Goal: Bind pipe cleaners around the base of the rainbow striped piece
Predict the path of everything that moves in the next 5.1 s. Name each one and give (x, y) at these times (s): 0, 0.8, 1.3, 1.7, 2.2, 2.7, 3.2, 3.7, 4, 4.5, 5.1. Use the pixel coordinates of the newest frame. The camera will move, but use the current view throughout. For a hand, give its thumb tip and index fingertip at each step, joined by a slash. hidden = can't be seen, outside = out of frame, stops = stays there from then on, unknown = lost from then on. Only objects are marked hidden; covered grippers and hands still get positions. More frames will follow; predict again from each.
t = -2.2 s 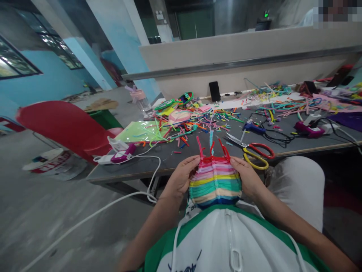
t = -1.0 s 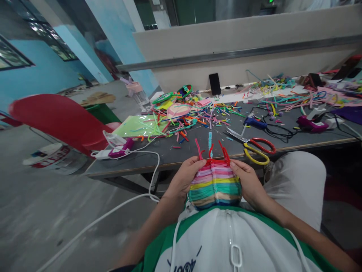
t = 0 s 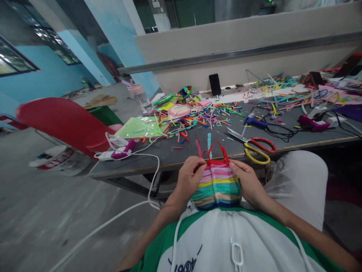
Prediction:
rainbow striped pipe cleaner piece: (216, 184) (215, 184) (214, 183) (215, 179) (214, 173) (206, 146) (209, 149) stops
left hand: (205, 167)/(208, 165) (203, 164)/(204, 165) (203, 166)/(206, 164) (204, 165)/(208, 162) (203, 165)/(206, 159) (197, 160)/(206, 156) (191, 167)/(196, 162) (204, 169)/(204, 167) (208, 168)/(207, 170) (208, 165)/(211, 168) (214, 171)/(215, 169)
right hand: (231, 164)/(227, 159) (231, 164)/(228, 162) (231, 162)/(228, 159) (229, 158)/(226, 156) (231, 156)/(226, 153) (234, 152)/(227, 149) (225, 158)/(222, 165) (220, 161)/(220, 166) (220, 162)/(220, 166) (220, 162)/(220, 166) (217, 171)/(217, 169)

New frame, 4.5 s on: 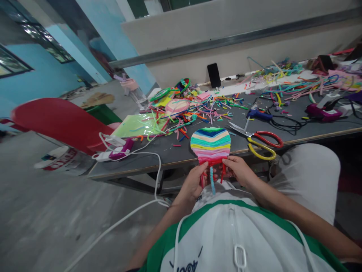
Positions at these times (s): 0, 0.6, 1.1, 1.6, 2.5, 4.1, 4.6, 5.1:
long pink pipe cleaner: hidden hidden hidden hidden hidden (209, 111) (213, 104) (218, 95)
left hand: (209, 163)/(213, 167) (216, 170)/(217, 166) (215, 170)/(218, 168) (207, 172)/(209, 170) (203, 163)/(202, 159) (207, 111)/(209, 112) unknown
right hand: (222, 160)/(222, 163) (220, 169)/(219, 167) (220, 168)/(219, 166) (222, 166)/(221, 168) (220, 161)/(217, 160) (236, 150)/(229, 154) (235, 156)/(229, 157) (222, 109)/(221, 102)

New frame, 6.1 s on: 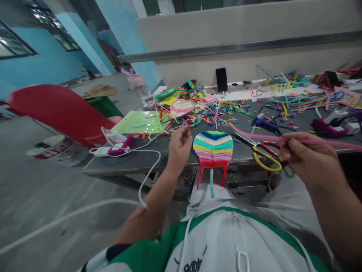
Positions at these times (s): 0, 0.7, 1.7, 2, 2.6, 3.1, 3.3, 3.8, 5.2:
rainbow striped pipe cleaner piece: (213, 149) (214, 147) (216, 148) (216, 148) (218, 147) (220, 145) (223, 146) (224, 158) (223, 154)
long pink pipe cleaner: (291, 140) (281, 178) (274, 171) (263, 171) (255, 164) (201, 162) (198, 172) (203, 161) (213, 166)
left hand: (193, 137)/(191, 127) (213, 169)/(214, 171) (213, 173)/(215, 176) (213, 173)/(214, 175) (210, 173)/(209, 171) (212, 174)/(209, 171) (212, 174)/(210, 170) (213, 174)/(214, 174) (218, 176)/(218, 178)
right hand: (289, 142)/(286, 136) (274, 179)/(270, 178) (262, 174)/(258, 174) (254, 172)/(250, 174) (235, 168)/(234, 169) (213, 169)/(212, 171) (211, 169)/(209, 170) (200, 150)/(200, 150) (218, 146)/(214, 141)

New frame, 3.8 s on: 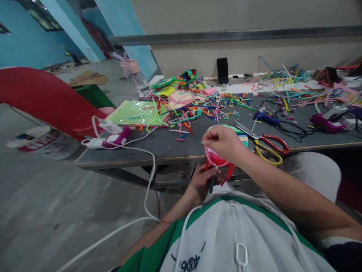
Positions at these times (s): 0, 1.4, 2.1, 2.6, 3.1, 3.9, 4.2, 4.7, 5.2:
rainbow striped pipe cleaner piece: (226, 151) (226, 147) (226, 145) (230, 148) (231, 146) (238, 148) (237, 147) (235, 143) (236, 141)
long pink pipe cleaner: (208, 153) (215, 159) (220, 159) (224, 161) (220, 158) (232, 163) (230, 163) (231, 162) (239, 153)
left hand: (217, 167)/(216, 167) (221, 169)/(220, 171) (222, 168)/(219, 168) (225, 171)/(222, 170) (223, 170)/(221, 169) (230, 171)/(231, 170) (218, 165)/(218, 164) (227, 159)/(228, 156) (234, 158)/(235, 157)
right hand: (204, 142)/(204, 142) (221, 139)/(217, 134) (241, 148)/(237, 145) (239, 139)/(234, 137) (260, 150)/(266, 138) (235, 168)/(233, 170) (236, 167)/(235, 167) (234, 166)/(235, 166) (236, 164)/(238, 166)

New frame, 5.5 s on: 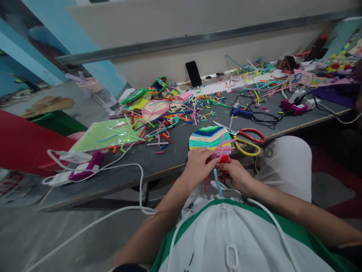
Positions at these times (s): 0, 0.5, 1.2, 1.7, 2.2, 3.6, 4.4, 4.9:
long pink pipe cleaner: (219, 152) (218, 152) (216, 152) (214, 151) (213, 159) (214, 160) (212, 159) (212, 168)
left hand: (219, 159)/(217, 159) (216, 158)/(216, 148) (218, 157)/(217, 159) (216, 157)/(216, 158) (209, 156)/(209, 157) (197, 174)/(195, 166) (214, 160)/(217, 161) (216, 184)/(218, 174)
right hand: (217, 166)/(218, 166) (217, 166)/(219, 165) (227, 158)/(229, 166) (220, 148)/(216, 136) (232, 140)/(230, 152) (236, 155)/(233, 158) (229, 157)/(231, 162) (230, 163)/(232, 167)

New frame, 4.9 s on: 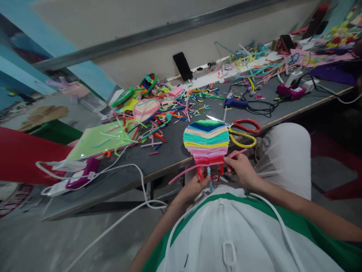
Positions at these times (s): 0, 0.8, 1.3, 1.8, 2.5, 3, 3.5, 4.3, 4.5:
long pink pipe cleaner: (206, 164) (210, 163) (210, 163) (211, 164) (212, 161) (214, 164) (212, 164) stops
left hand: (211, 180)/(214, 170) (211, 165)/(212, 163) (211, 165)/(211, 165) (212, 164)/(212, 166) (212, 162)/(213, 163) (215, 165)/(215, 164) (210, 164)/(215, 165) (205, 169)/(206, 168) (205, 170)/(206, 169)
right hand: (225, 158)/(228, 161) (225, 157)/(229, 161) (224, 161)/(226, 162) (224, 166)/(225, 165) (226, 164)/(224, 163) (225, 157)/(227, 165) stops

